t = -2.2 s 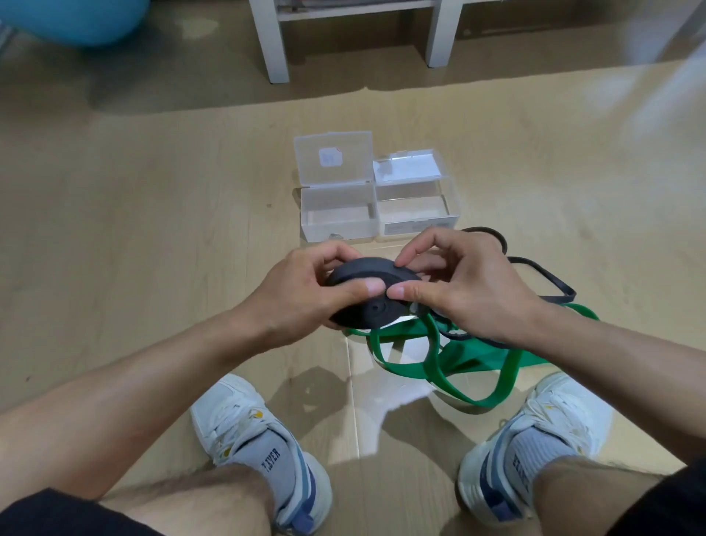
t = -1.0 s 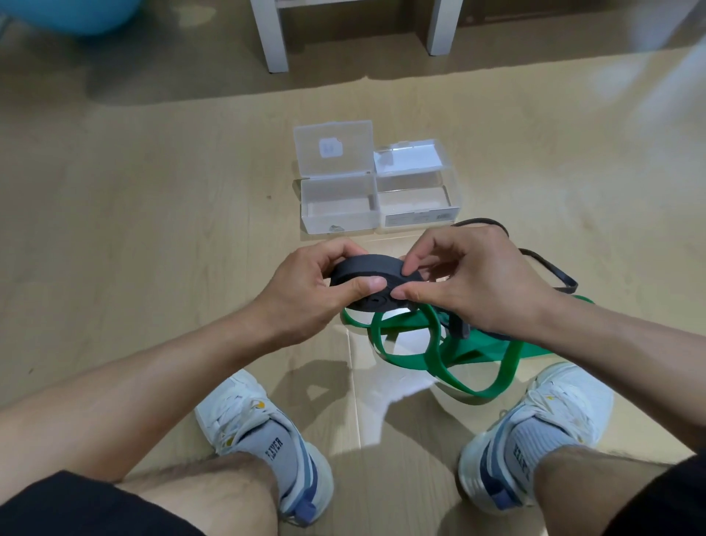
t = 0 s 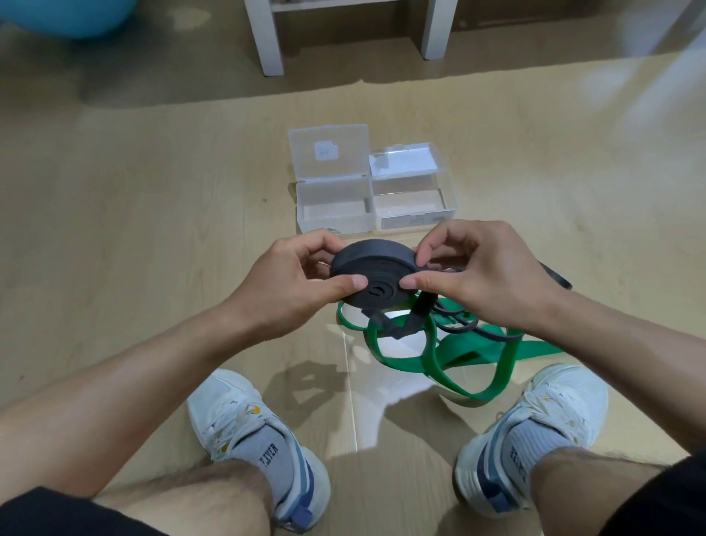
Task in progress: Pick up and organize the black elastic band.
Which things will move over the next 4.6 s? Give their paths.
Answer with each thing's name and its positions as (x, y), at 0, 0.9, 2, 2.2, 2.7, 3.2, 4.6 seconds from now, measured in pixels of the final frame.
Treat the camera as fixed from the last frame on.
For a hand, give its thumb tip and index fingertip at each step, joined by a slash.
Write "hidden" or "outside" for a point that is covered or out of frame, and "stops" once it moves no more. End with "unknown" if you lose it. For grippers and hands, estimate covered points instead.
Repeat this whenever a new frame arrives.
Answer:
coiled black elastic band: (376, 276) (376, 286) (333, 270) (325, 270) (342, 286) (361, 295) (338, 283)
left hand: (366, 284)/(358, 267) (362, 272)/(362, 266) (320, 248)/(323, 254) (313, 250)/(311, 256) (333, 262)/(329, 267) (357, 275)/(363, 273) (335, 262)/(334, 260)
right hand: (403, 284)/(421, 267) (400, 288)/(424, 262) (421, 287)/(413, 293) (444, 240)/(429, 250) (399, 318)/(393, 277) (410, 313)/(399, 289) (406, 291)/(409, 246)

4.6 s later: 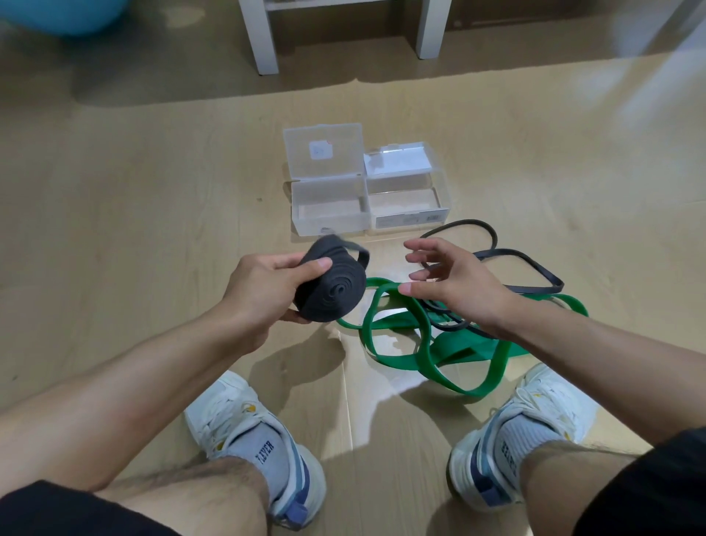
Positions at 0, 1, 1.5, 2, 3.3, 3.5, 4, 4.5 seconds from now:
coiled black elastic band: (332, 282) (331, 275) (357, 307) (354, 307) (371, 338) (371, 337) (366, 277) (376, 347)
left hand: (329, 261)/(328, 260) (322, 252)/(323, 250) (357, 289)/(362, 283) (358, 288)/(357, 285) (392, 317)/(378, 299) (380, 342)/(364, 330) (362, 273)/(362, 265) (388, 318)/(375, 313)
right hand: (400, 290)/(403, 245) (402, 308)/(398, 301) (394, 314)/(374, 285) (378, 290)/(369, 262) (379, 302)/(382, 291) (371, 317)/(385, 299) (401, 268)/(397, 238) (386, 313)/(370, 295)

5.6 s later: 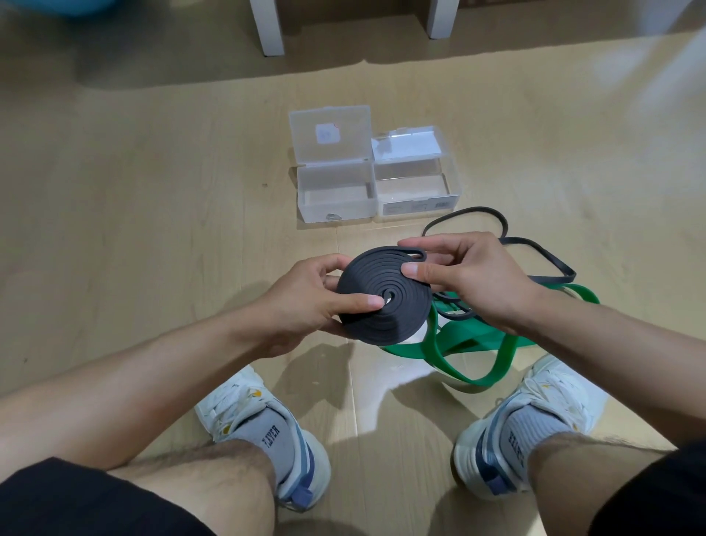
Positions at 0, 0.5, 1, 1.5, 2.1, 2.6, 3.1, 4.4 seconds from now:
coiled black elastic band: (385, 295) (381, 287) (378, 285) (379, 270) (370, 181) (347, 199) (349, 216) (349, 234)
frosted plastic storage box with label: (333, 170) (333, 170) (333, 170) (333, 170) (329, 163) (350, 210) (345, 195) (358, 208)
left hand: (380, 306)/(372, 279) (377, 292)/(370, 266) (376, 287)/(369, 265) (367, 263)/(372, 248) (316, 176)/(314, 184) (309, 251)/(316, 257) (347, 245)/(320, 233) (342, 247)/(346, 211)
right hand: (408, 270)/(401, 245) (398, 260)/(397, 237) (383, 269)/(391, 241) (392, 245)/(395, 229) (373, 153)/(378, 146) (352, 178)/(358, 174) (361, 202)/(368, 201) (343, 250)/(356, 226)

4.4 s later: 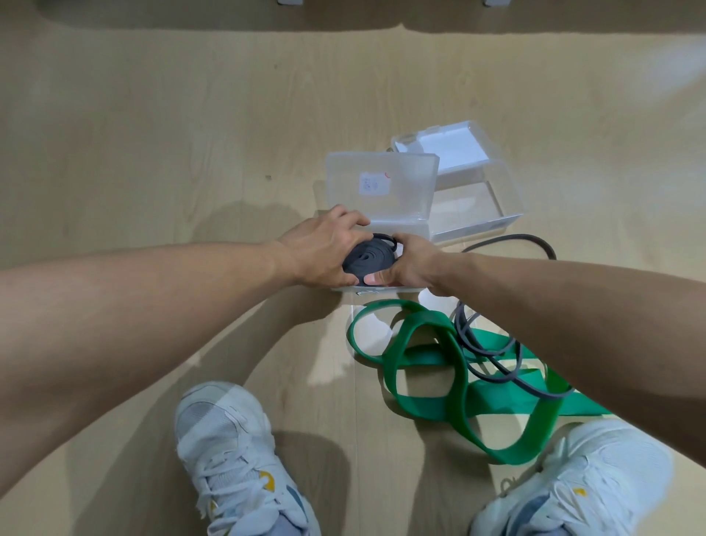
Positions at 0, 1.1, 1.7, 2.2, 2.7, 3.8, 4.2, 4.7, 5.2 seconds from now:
left hand: (360, 276)/(368, 229) (350, 280)/(371, 232) (354, 279)/(373, 235) (354, 281)/(370, 232) (357, 282)/(375, 232) (355, 279)/(365, 236) (352, 280)/(363, 235) (357, 279)/(367, 232) (355, 276)/(349, 242)
right hand: (361, 283)/(377, 247) (370, 290)/(376, 290) (362, 287)/(368, 283) (372, 290)/(368, 294) (377, 296)/(368, 297) (373, 282)/(367, 276) (375, 281)/(365, 278) (362, 255)/(382, 261) (362, 255)/(391, 254)

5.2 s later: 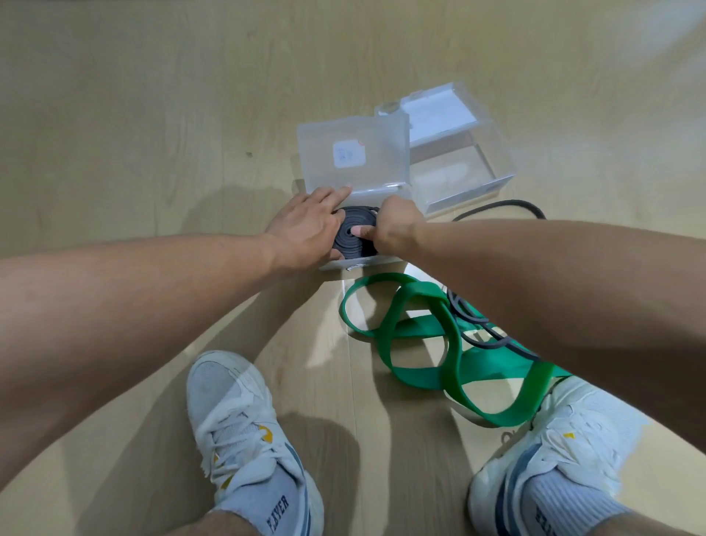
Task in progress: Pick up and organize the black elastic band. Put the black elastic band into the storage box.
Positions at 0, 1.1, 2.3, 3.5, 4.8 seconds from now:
coiled black elastic band: (354, 232) (355, 199) (346, 196) stops
thin loose black elastic band: (480, 319) (521, 284) (482, 267) (528, 236) (617, 210)
frosted plastic storage box with label: (357, 195) (333, 167) stops
left hand: (344, 251)/(337, 217) (356, 222)/(338, 214) (416, 267)/(402, 263) (427, 114)/(431, 129) (377, 253)/(320, 259)
right hand: (351, 229)/(380, 226) (497, 258)/(492, 248) (509, 196)/(512, 210) (502, 287)/(476, 248) outside

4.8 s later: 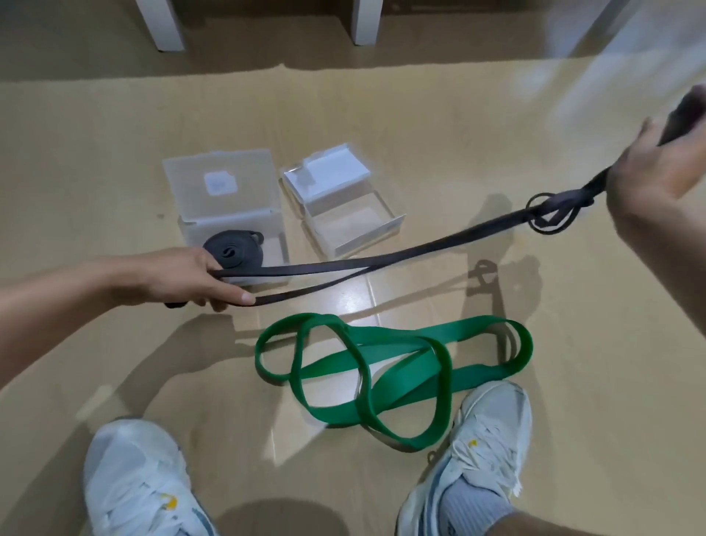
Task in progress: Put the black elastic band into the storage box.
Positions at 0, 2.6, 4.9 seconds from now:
thin loose black elastic band: (447, 244) (331, 255) (321, 283)
left hand: (261, 301)/(217, 312) (176, 173)/(195, 246) (211, 226)/(205, 257)
right hand: (655, 123)/(698, 109) (442, 223)/(453, 236) (586, 251)/(610, 237)

